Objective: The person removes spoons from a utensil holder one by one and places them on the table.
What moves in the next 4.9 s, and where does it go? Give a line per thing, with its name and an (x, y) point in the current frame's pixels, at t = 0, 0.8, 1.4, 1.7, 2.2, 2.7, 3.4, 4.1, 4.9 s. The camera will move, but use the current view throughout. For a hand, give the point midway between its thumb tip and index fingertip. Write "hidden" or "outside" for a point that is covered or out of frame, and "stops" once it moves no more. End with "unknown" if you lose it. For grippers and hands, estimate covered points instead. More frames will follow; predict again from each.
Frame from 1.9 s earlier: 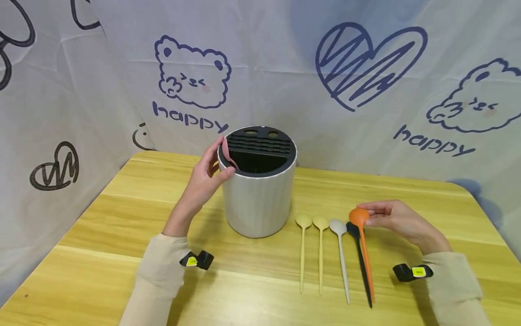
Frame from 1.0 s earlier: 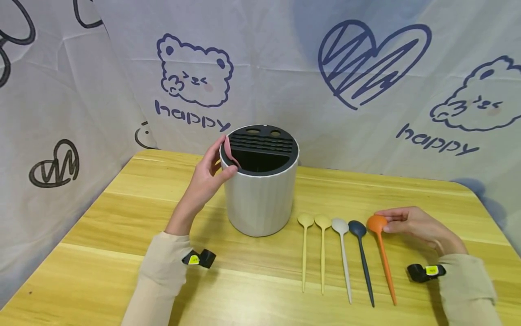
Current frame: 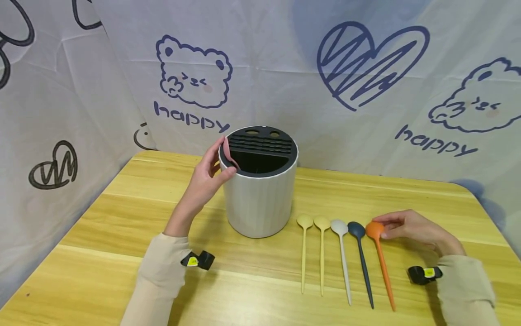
right hand: (367, 224) (367, 223) (375, 195) (353, 188) (315, 173) (278, 149) (237, 143) (225, 149) (236, 139)

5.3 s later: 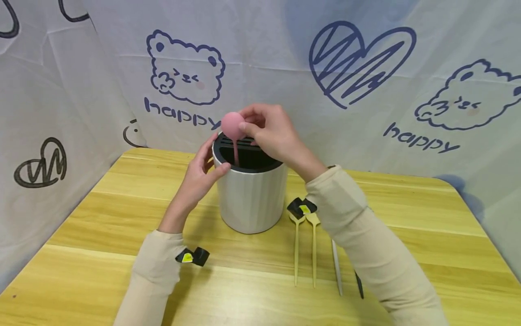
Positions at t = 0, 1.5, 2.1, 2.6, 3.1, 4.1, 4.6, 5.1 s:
pink spoon: (235, 150) (250, 115) (257, 111) (265, 105) (281, 132) (299, 184) (302, 214) (317, 226)
right hand: (238, 125) (252, 85) (258, 85) (271, 79) (285, 106) (298, 151) (301, 178) (316, 190)

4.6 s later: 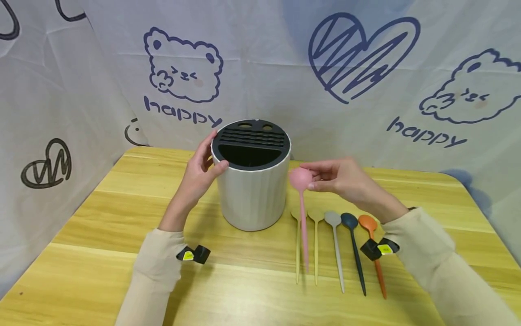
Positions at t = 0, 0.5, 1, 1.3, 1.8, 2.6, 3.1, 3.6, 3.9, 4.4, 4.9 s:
pink spoon: (303, 212) (319, 224) (352, 232) (367, 235) (384, 239) (396, 249) stops
right hand: (301, 176) (317, 188) (346, 196) (360, 200) (374, 206) (383, 215) (382, 217) (379, 217) (378, 218) (378, 220) (377, 215)

